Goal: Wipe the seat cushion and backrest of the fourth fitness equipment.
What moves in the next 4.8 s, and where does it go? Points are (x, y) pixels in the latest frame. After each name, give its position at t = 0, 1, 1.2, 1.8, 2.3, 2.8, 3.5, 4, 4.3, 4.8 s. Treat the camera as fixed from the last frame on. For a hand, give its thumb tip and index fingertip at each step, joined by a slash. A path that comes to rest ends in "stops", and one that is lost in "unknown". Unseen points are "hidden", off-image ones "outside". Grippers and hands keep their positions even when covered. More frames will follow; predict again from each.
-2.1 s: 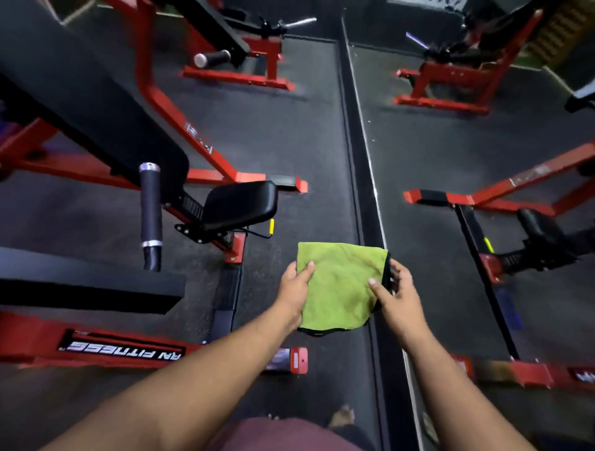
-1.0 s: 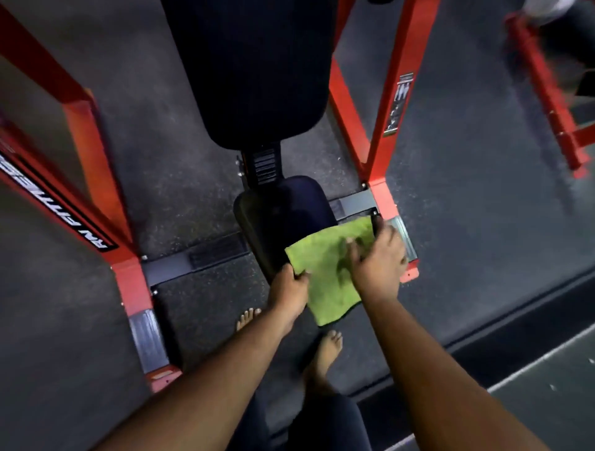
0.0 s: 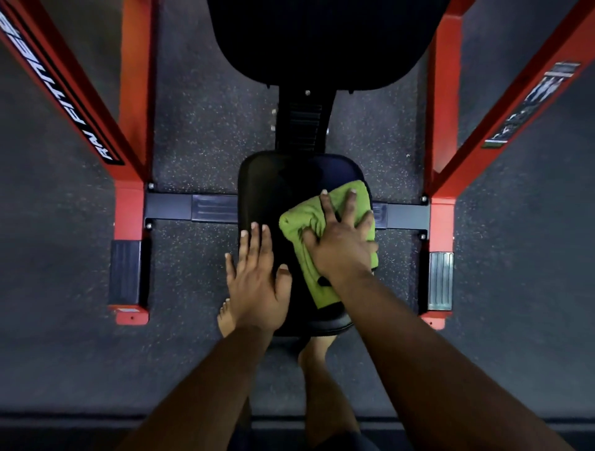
green microfiber cloth: (330, 240) (300, 184) (291, 182) (297, 182) (327, 184) (336, 193) (283, 241) (294, 297) (334, 253) (331, 199)
left hand: (279, 266)/(262, 228) (291, 271)/(272, 232) (291, 272)/(271, 231) (290, 270)/(270, 230) (289, 269)/(268, 230) (285, 268)/(266, 228) (226, 263)/(200, 243) (216, 277)/(203, 249) (258, 270)/(241, 236) (282, 263)/(263, 228)
right hand: (303, 227)/(326, 191) (268, 183)/(272, 147) (274, 193)/(257, 158) (273, 194)/(269, 153) (300, 183)/(305, 148) (313, 188)/(323, 152) (254, 260)/(238, 212) (261, 334)/(245, 278) (308, 252)/(319, 209) (306, 192)/(314, 157)

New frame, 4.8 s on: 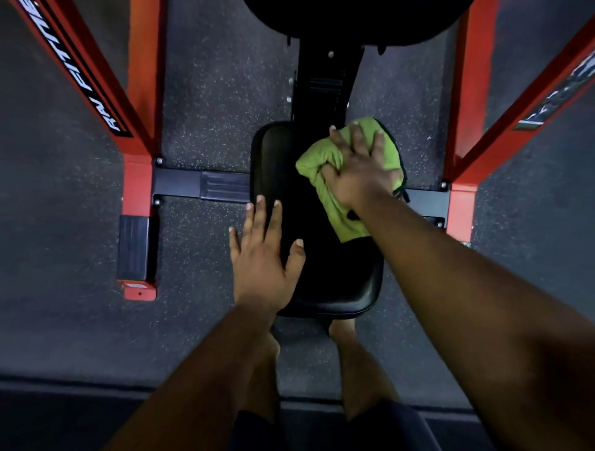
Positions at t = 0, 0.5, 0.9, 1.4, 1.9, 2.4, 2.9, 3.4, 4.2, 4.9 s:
green microfiber cloth: (351, 175) (355, 166) (353, 261) (350, 258) (283, 167) (356, 284) outside hidden hidden hidden
left hand: (296, 239)/(277, 202) (304, 237)/(276, 202) (298, 237)/(268, 201) (293, 236)/(263, 202) (240, 231)/(216, 207) (288, 279)/(262, 241) outside/(400, 410) unknown
right hand: (324, 166)/(335, 128) (328, 158)/(336, 120) (330, 267)/(342, 217) (326, 269)/(332, 220) (245, 172)/(248, 129) (351, 332)/(324, 281) outside/(406, 354) unknown

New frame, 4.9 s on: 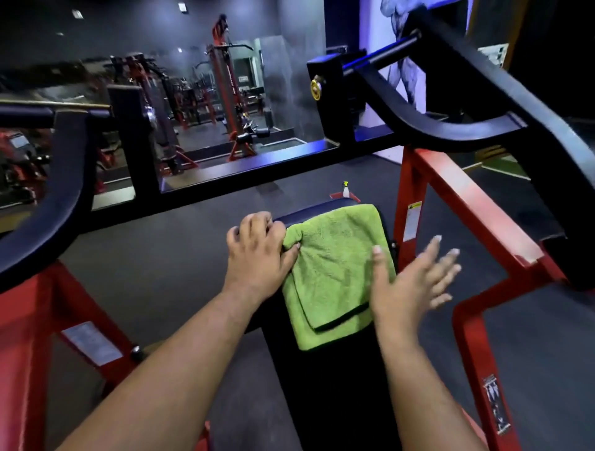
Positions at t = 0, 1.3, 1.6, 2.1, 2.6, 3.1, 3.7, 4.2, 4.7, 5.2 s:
green microfiber cloth: (337, 272) (360, 288) (339, 267) (356, 314) (374, 339) (318, 312) (326, 364) (364, 313) (363, 274) (381, 352)
left hand: (295, 245)/(274, 240) (294, 258)/(290, 213) (287, 248)/(283, 203) (296, 265)/(294, 219) (294, 268)/(294, 223) (287, 262)/(287, 212) (293, 266)/(292, 218) (316, 301)/(329, 253) (318, 304)/(334, 255) (324, 313)/(341, 267)
right hand: (374, 248)/(429, 239) (346, 283)/(369, 251) (310, 248)/(336, 215) (336, 287)/(366, 263) (360, 330)/(380, 295) (286, 318)/(308, 275) (296, 376)/(318, 329) (339, 311)/(364, 274) (337, 258)/(367, 227) (363, 328)/(395, 306)

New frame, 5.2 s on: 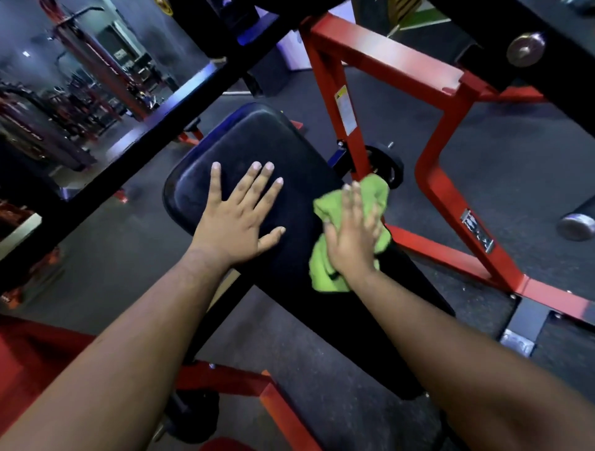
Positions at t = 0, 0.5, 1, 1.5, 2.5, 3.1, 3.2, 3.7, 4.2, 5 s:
green microfiber cloth: (351, 232) (403, 284) (400, 298) (406, 307) (409, 300) (395, 320) (403, 328) (400, 348) (314, 259) (251, 189)
left hand: (281, 225)/(275, 176) (320, 258)/(321, 209) (321, 258)/(322, 209) (350, 290)/(360, 246) (357, 292)/(364, 246) (357, 292)/(364, 246) (357, 293)/(364, 247) (354, 288)/(363, 246) (231, 218)/(215, 175) (208, 217)/(173, 170)
right hand: (325, 221)/(346, 188) (391, 270)/(406, 252) (382, 295)/(399, 268) (392, 303)/(413, 279) (396, 285)/(410, 265) (374, 310)/(393, 288) (383, 324)/(402, 299) (388, 329)/(410, 316) (279, 268)/(289, 229) (215, 198)/(214, 150)

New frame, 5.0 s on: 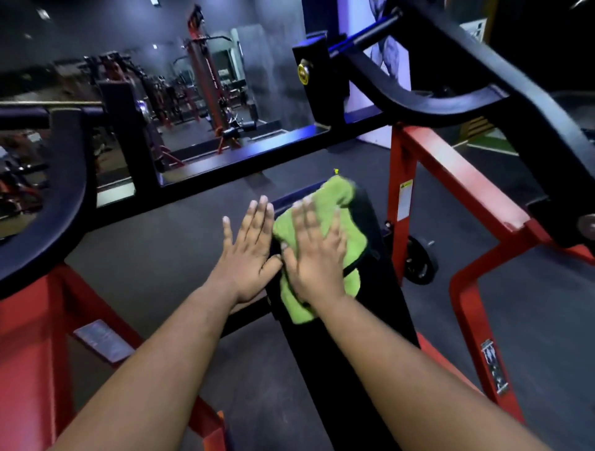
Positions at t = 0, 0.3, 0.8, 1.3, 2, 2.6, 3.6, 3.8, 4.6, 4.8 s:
green microfiber cloth: (321, 245) (333, 206) (301, 242) (315, 225) (352, 214) (342, 289) (327, 331) (360, 370) (376, 398) (374, 446)
left hand: (278, 254)/(268, 205) (271, 250)/(261, 201) (248, 250)/(233, 207) (262, 249)/(241, 206) (274, 257)/(251, 206) (294, 256)/(266, 210) (306, 271)/(296, 223) (313, 314)/(318, 268) (357, 377)/(369, 336) (361, 411)/(381, 372)
right hand: (289, 240)/(305, 202) (306, 187)/(320, 163) (266, 254)/(275, 211) (283, 227)/(290, 186) (332, 209)/(337, 175) (312, 306)/(318, 263) (293, 345)/(312, 301) (333, 387)/(346, 341) (354, 384)/(384, 363) outside/(368, 414)

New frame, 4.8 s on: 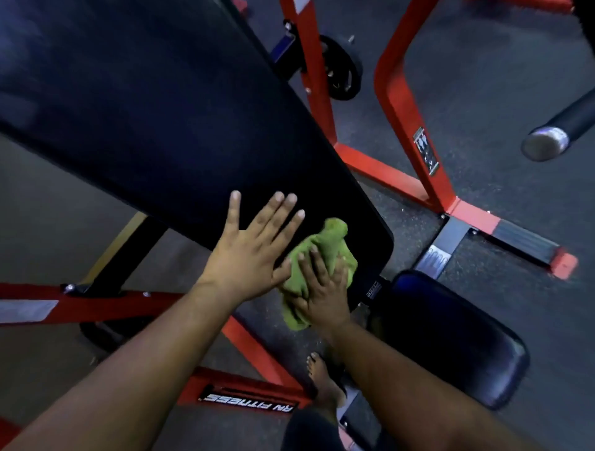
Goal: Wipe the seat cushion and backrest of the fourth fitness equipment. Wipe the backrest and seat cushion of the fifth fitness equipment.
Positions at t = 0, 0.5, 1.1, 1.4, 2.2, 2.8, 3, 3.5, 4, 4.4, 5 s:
green microfiber cloth: (318, 272) (359, 241) (231, 93) (46, 19) (454, 389) outside outside outside outside outside outside
left hand: (290, 253)/(298, 207) (298, 248)/(300, 200) (179, 211)/(120, 147) (169, 229)/(94, 173) (469, 386)/(461, 361) outside outside outside outside outside outside
right hand: (289, 293)/(304, 250) (350, 222)/(373, 202) (173, 90)/(180, 5) outside (431, 355)/(399, 272) outside outside outside outside outside outside

